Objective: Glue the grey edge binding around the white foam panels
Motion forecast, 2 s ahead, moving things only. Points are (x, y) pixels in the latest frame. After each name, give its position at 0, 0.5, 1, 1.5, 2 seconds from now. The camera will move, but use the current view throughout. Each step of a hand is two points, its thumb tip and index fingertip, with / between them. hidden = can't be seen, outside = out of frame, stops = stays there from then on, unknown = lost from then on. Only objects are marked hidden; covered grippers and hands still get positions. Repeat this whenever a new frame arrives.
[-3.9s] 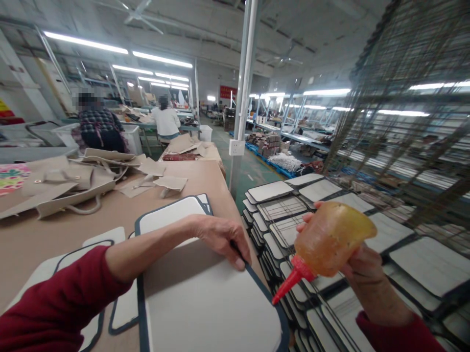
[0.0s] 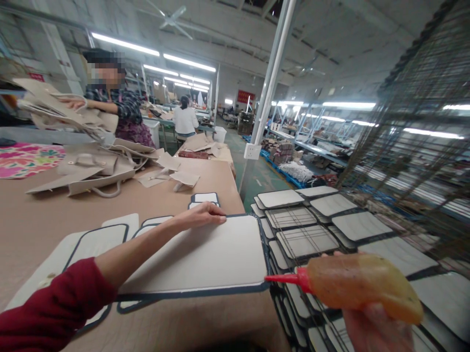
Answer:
white foam panel with grey edge binding: (197, 256) (204, 259) (208, 260) (206, 259) (204, 257)
amber glue bottle with red nozzle: (355, 284) (360, 282) (345, 272) (326, 260) (314, 258)
left hand: (230, 222)/(216, 228) (233, 217)/(227, 223) (232, 215)/(222, 222) (228, 213)/(222, 219) (226, 210)/(221, 214)
right hand: (368, 296)/(370, 263) (362, 282)/(386, 273) (342, 274)/(367, 265) (322, 263)/(344, 253) (313, 262)/(325, 246)

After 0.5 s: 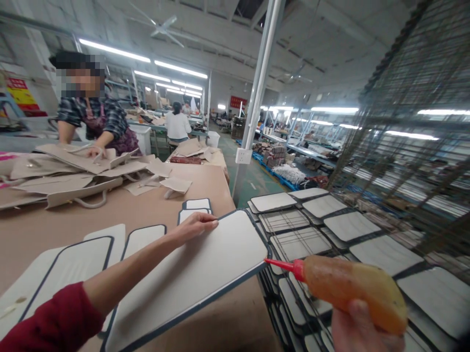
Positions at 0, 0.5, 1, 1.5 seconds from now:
amber glue bottle with red nozzle: (347, 287) (334, 277) (314, 265) (303, 264)
left hand: (222, 225)/(216, 231) (221, 223)/(212, 230) (217, 220)/(211, 227) (215, 217)/(210, 222)
right hand: (348, 288)/(372, 276) (329, 280)/(354, 268) (311, 269)/(332, 257) (301, 269)/(314, 250)

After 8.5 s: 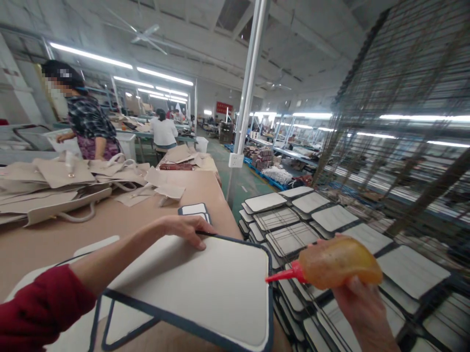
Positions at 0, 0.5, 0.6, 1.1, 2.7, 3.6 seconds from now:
white foam panel with grey edge binding: (192, 281) (191, 284) (190, 284) (187, 280) (196, 264) (208, 268)
amber glue bottle with red nozzle: (334, 264) (341, 275) (341, 276) (340, 281) hidden (332, 292)
left hand: (206, 254)/(219, 250) (204, 254)/(219, 250) (203, 253)/(218, 250) (200, 251)/(217, 247) (204, 243)/(216, 238) (212, 243)/(223, 240)
right hand: (349, 270)/(343, 239) (356, 284)/(348, 243) (357, 286)/(347, 245) (355, 288)/(350, 249) unknown

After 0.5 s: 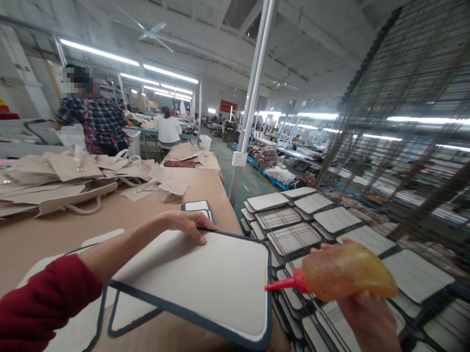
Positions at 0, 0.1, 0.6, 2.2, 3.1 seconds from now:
white foam panel with grey edge binding: (195, 276) (194, 276) (192, 272) (199, 257) (211, 262)
amber glue bottle with red nozzle: (342, 273) (342, 274) (341, 279) hidden (333, 289)
left hand: (208, 248)/(222, 245) (207, 247)/(221, 245) (204, 245)/(220, 242) (207, 237)/(219, 234) (216, 238)/(226, 236)

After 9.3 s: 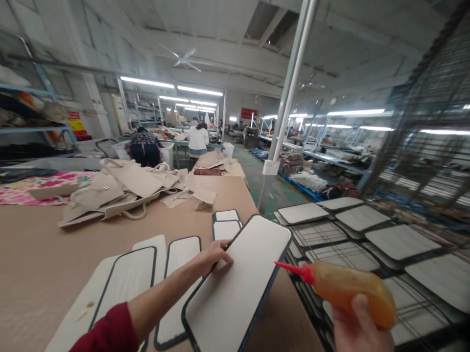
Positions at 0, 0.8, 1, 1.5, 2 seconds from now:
white foam panel with grey edge binding: (239, 279) (281, 271) (300, 289) (331, 307) (348, 323)
amber glue bottle with red nozzle: (347, 289) (326, 333) (416, 314) outside outside
left hand: (235, 263)/(244, 251) (272, 254)/(290, 237) (290, 267)/(310, 250) (324, 284)/(336, 261) (343, 297)/(350, 269)
right hand: (357, 287)/(361, 279) (344, 344)/(367, 319) (413, 321)/(465, 323) outside outside

